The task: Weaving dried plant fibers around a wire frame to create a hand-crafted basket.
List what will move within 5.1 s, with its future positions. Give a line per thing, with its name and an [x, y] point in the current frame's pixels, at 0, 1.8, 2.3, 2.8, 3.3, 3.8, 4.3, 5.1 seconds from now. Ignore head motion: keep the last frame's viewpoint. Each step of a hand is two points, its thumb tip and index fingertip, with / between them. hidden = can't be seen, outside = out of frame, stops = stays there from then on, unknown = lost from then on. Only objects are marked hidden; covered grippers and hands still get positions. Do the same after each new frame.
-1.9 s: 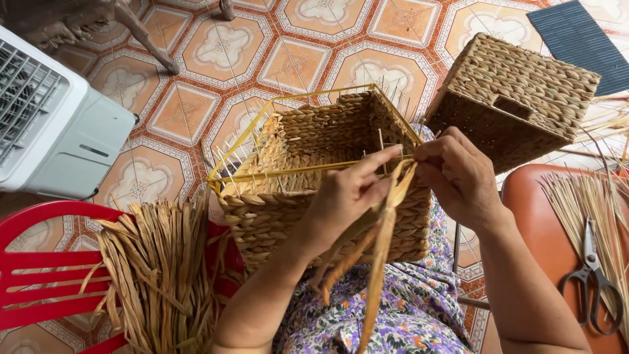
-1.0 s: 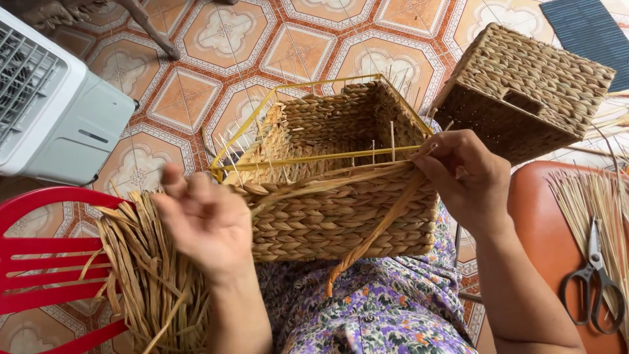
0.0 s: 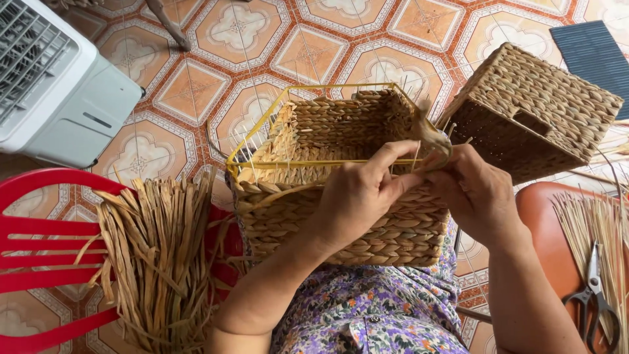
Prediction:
unfinished woven basket with yellow wire frame: [339, 175] hidden hidden [366, 174] [353, 178] [353, 174] [342, 177] [346, 181]
long dried fiber strand: hidden [151, 234] [154, 210] outside [405, 200] [420, 198] [402, 186] [366, 198]
left hand: [419, 181]/[416, 151] [172, 210]/[174, 209] [151, 185]/[156, 187] outside [406, 211]/[415, 192] [413, 202]/[419, 176] [395, 199]/[393, 182] [345, 194]/[355, 202]

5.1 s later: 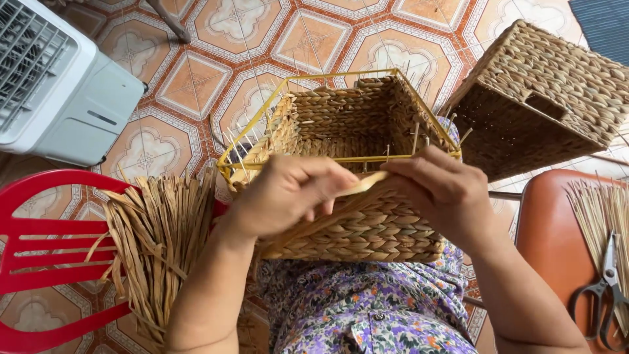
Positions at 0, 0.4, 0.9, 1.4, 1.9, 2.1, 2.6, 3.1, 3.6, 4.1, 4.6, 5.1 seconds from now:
long dried fiber strand: [362, 184] [371, 200] [234, 198] [286, 191] [338, 177] [291, 155] [305, 129] [299, 153] [305, 193] [340, 228] [359, 236] [352, 173]
left hand: [339, 180]/[350, 187] [385, 172]/[393, 158] [335, 184]/[337, 174] [358, 196]/[373, 165] [339, 191]/[331, 162] [369, 249]/[350, 226] [361, 174]/[361, 173] [368, 175]/[360, 160] [377, 166]/[379, 156] [394, 184]/[387, 164] [387, 183]/[381, 162] [361, 183]/[342, 174]
right hand: [393, 177]/[392, 159] [408, 164]/[412, 156] [398, 165]/[400, 161] [404, 161]/[410, 144] [375, 177]/[376, 163] [381, 162]/[382, 151] [386, 157]/[387, 153] [410, 191]/[383, 155] [389, 139]/[368, 136] [381, 145]/[370, 150] [377, 152]/[359, 153] [365, 165]/[350, 169]

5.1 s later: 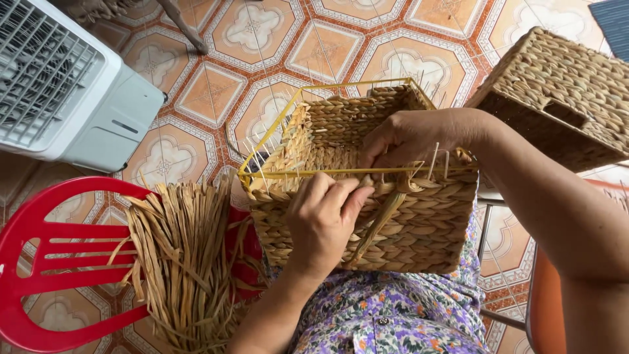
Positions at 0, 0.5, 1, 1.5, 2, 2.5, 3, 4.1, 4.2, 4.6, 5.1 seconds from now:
unfinished woven basket with yellow wire frame: [360, 177] [346, 179] [341, 188] [356, 181] [349, 179] [356, 174] [356, 169] [361, 165] stops
long dried fiber strand: [362, 183] [208, 231] [73, 232] [493, 165] [469, 180] [470, 199] [399, 276] [498, 256] [500, 257] [511, 256] [518, 255]
left hand: [371, 192]/[352, 184] [78, 272]/[112, 287] [11, 236]/[73, 250] [410, 213]/[378, 184] [384, 218]/[364, 196] [375, 186]/[361, 179] [366, 177]/[367, 173] [383, 196]/[381, 185] [386, 196]/[383, 184] [388, 204]/[384, 187] [389, 199]/[387, 187]
right hand: [375, 174]/[360, 178] [395, 199]/[410, 139] [368, 200]/[384, 144] [528, 152]/[501, 167] [540, 165]/[509, 184] [548, 198]/[516, 207] [448, 304]/[422, 287] [391, 180]/[364, 178] [395, 178]/[373, 178] [411, 179]/[378, 169] [438, 177]/[421, 167]

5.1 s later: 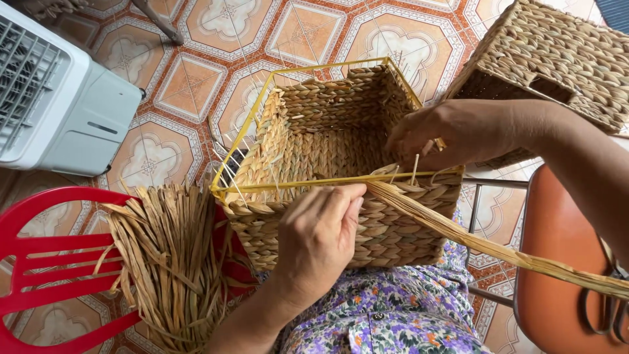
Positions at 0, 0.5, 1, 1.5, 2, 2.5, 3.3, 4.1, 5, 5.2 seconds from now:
unfinished woven basket with yellow wire frame: [336, 167] [338, 170] [330, 168] [328, 165] [332, 166] [334, 162] [324, 168] [318, 172] [324, 168] [325, 168]
long dried fiber strand: [491, 250] [499, 267] [499, 285] [499, 286] [500, 285] [509, 281] [465, 289] [432, 299] [434, 283] [433, 286]
left hand: [363, 199]/[360, 187] [392, 179]/[401, 176] [395, 204]/[406, 193] [395, 208]/[395, 195] [398, 189]/[403, 176] [410, 181]/[411, 167] [357, 177]/[357, 171] [348, 199]/[360, 188] [358, 170]/[365, 163] [357, 181]/[378, 181]
right hand: [415, 172]/[398, 161] [432, 174]/[410, 169] [426, 186]/[412, 185] [428, 212]/[410, 189] [430, 199]/[423, 170] [434, 184]/[428, 163] [414, 170]/[414, 135] [398, 197]/[388, 180] [424, 196]/[419, 189] [440, 224]/[413, 212]

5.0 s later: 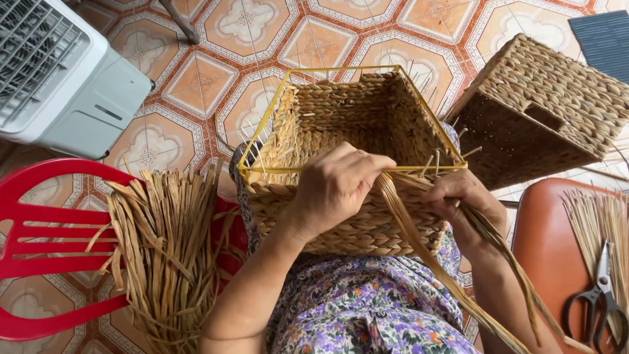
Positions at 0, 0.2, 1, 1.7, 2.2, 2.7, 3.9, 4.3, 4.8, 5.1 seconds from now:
unfinished woven basket with yellow wire frame: [349, 163] [354, 162] [349, 161] [351, 158] [356, 155] [361, 158] [356, 157] [357, 152] [352, 153] [350, 156]
long dried fiber strand: [447, 280] [447, 282] [478, 206] [464, 184] [461, 194] [459, 188] [509, 193] [446, 222] [429, 211] [479, 191]
left hand: [384, 168]/[393, 162] [382, 178]/[404, 179] [392, 168]/[393, 161] [408, 181]/[420, 168] [408, 171]/[411, 166] [441, 195]/[433, 187] [428, 183]/[430, 176] [439, 185]/[456, 171] [423, 181]/[422, 167] [435, 194]/[435, 179]
right hand: [440, 202]/[435, 195] [453, 229]/[426, 217] [426, 191]/[422, 156] [462, 199]/[475, 170] [431, 223]/[452, 201] [458, 212]/[451, 197] [431, 211]/[438, 204] [455, 194]/[469, 188] [435, 232]/[444, 220] [483, 202]/[487, 187]

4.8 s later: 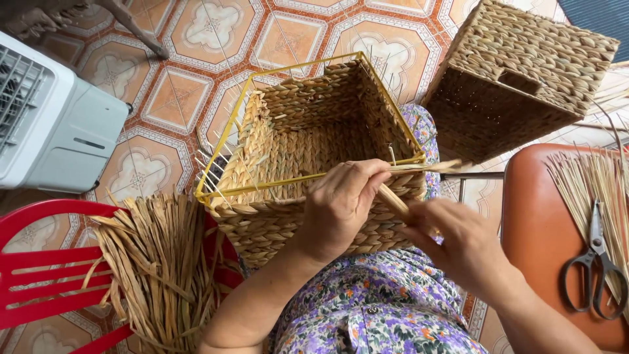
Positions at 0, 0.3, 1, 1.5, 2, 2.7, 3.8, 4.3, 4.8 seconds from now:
unfinished woven basket with yellow wire frame: [310, 163] [311, 165] [317, 164] [319, 163] [319, 156] [323, 157] [316, 154] stops
long dried fiber strand: [401, 206] [445, 179] [447, 147] [439, 179] [438, 169] [445, 171] [441, 190] [443, 180] [440, 183]
left hand: [387, 178]/[381, 165] [404, 188]/[400, 173] [401, 176]/[397, 170] [412, 179]/[416, 167] [397, 181]/[392, 169] [421, 177]/[418, 160] [401, 198]/[415, 183] [408, 190]/[415, 174] [408, 196]/[415, 182]
right hand: [414, 225]/[421, 211] [451, 190]/[451, 175] [413, 185]/[420, 173] [448, 191]/[450, 170] [451, 175]/[451, 173] [465, 188]/[468, 172] [407, 188]/[421, 158] [434, 159]/[426, 157] [430, 160]/[416, 155]

